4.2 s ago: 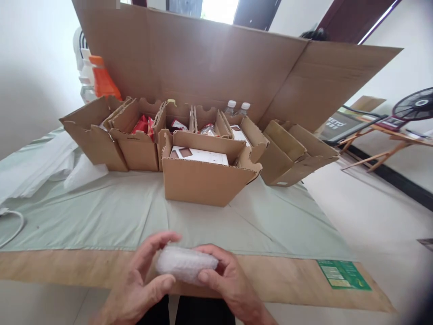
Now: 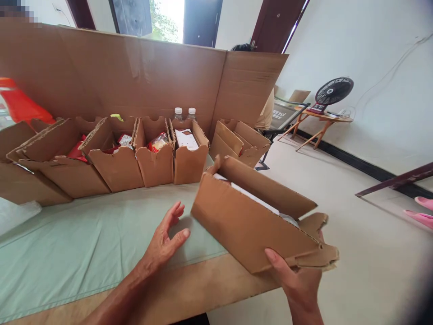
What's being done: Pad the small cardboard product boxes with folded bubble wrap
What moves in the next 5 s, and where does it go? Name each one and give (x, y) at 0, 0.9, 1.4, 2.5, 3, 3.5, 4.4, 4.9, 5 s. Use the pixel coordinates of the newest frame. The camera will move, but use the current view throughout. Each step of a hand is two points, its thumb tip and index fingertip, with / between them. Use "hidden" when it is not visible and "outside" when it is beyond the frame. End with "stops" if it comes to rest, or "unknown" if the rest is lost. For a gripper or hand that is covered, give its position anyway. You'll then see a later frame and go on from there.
cardboard box with white carton: (260, 219) (246, 183) (216, 147) stops
cardboard box with white carton: (189, 152) (189, 152) (189, 152) (192, 172) (242, 229) (152, 181) (132, 184) stops
bubble wrap strip: (17, 215) (17, 215) (17, 215) (17, 215) (17, 215) (17, 215) outside (36, 305) (72, 294)
left hand: (188, 228)/(181, 203) (192, 246)/(196, 225) (192, 249)/(198, 231) (165, 217)/(165, 202) (181, 242)/(177, 213) (100, 235)/(97, 210) outside unknown
right hand: (259, 242)/(304, 221) (236, 206)/(285, 198) (215, 203)/(237, 185) (213, 195)/(209, 195) (254, 265)/(258, 249) (176, 208)/(182, 204) (184, 209)/(188, 207) (68, 276)/(84, 247) (81, 262)/(96, 239)

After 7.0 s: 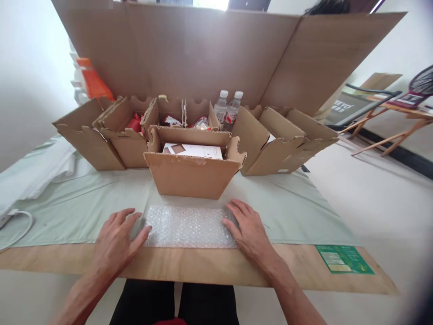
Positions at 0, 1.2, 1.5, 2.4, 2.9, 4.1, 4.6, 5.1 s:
bubble wrap strip: (188, 227) (130, 240) (126, 231) (121, 210) (90, 221) (46, 189) stops
bubble wrap strip: hidden hidden hidden hidden hidden (21, 174) outside (118, 228)
left hand: (147, 226)/(144, 217) (110, 310)/(134, 265) (113, 274)/(126, 260) (112, 256)/(116, 231) (67, 231)/(92, 214) (1, 195)/(9, 192) (44, 185)/(55, 186) (156, 247)/(160, 222)
right hand: (227, 219)/(224, 210) (151, 273)/(146, 265) (152, 258)/(152, 250) (138, 240)/(123, 233) (115, 247)/(94, 243) (137, 233)/(131, 228) (125, 224)/(125, 211) (181, 217)/(182, 203)

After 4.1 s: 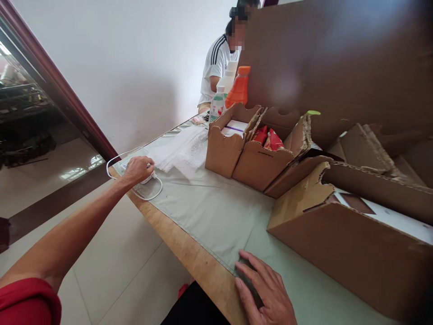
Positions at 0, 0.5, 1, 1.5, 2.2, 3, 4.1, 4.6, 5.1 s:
bubble wrap strip: (164, 155) (174, 167) (242, 272) (290, 311) (290, 311) (290, 311) (290, 311) (290, 311) (288, 302)
left hand: (154, 167)/(156, 166) (202, 188)/(205, 191) outside/(288, 299) outside outside outside outside outside (210, 227)/(223, 221)
right hand: (241, 278)/(235, 265) (253, 275)/(244, 249) outside/(317, 287) outside outside outside outside outside outside/(336, 311)

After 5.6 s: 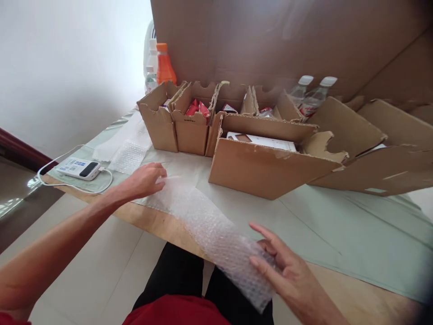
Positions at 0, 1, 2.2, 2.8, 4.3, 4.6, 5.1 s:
bubble wrap strip: (210, 230) (188, 203) (185, 200) (185, 203) (304, 205) (351, 143) (304, 137)
left hand: (162, 179)/(164, 180) (171, 219)/(173, 199) (177, 226)/(181, 215) (175, 227)/(180, 215) (224, 216)/(220, 200) (215, 197)/(216, 194) (214, 205)/(220, 203)
right hand: (250, 251)/(245, 227) (221, 247)/(218, 223) (198, 228)/(190, 223) (199, 226)/(191, 220) (324, 214)/(309, 196) (376, 134)/(365, 138) (311, 131)/(301, 136)

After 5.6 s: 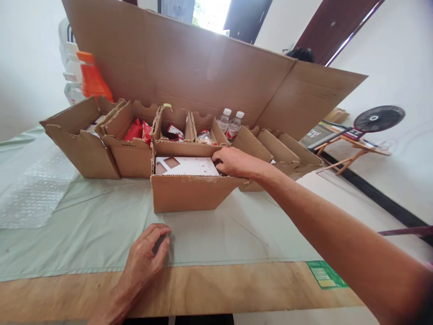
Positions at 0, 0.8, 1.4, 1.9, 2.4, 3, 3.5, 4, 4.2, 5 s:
cardboard box with white carton: (195, 178) (242, 212) (268, 224) (270, 214) (258, 186) (248, 153) stops
bubble wrap strip: (221, 167) (269, 208) (296, 238) (282, 235) (254, 206) hidden hidden hidden hidden hidden
cardboard box with snack bag: (206, 130) (206, 130) (206, 130) (206, 130) (206, 130) (206, 130) (206, 147) (237, 213) (253, 226) (205, 187)
left hand: (167, 237)/(172, 233) (187, 249)/(176, 212) (211, 219)/(205, 190) (221, 244)/(225, 213) (222, 255)/(225, 215) (217, 245)/(222, 227) (210, 227)/(217, 220) (161, 230)/(163, 222) (178, 237)/(172, 213) (178, 223)/(163, 202)
right hand: (221, 165)/(215, 170) (256, 240)/(256, 231) (272, 274)/(286, 257) (265, 249)/(267, 238) (246, 220)/(253, 216) (226, 203)/(224, 189) (207, 159)/(203, 150) (287, 262)/(270, 249) (332, 280)/(335, 245) (258, 203)/(254, 190)

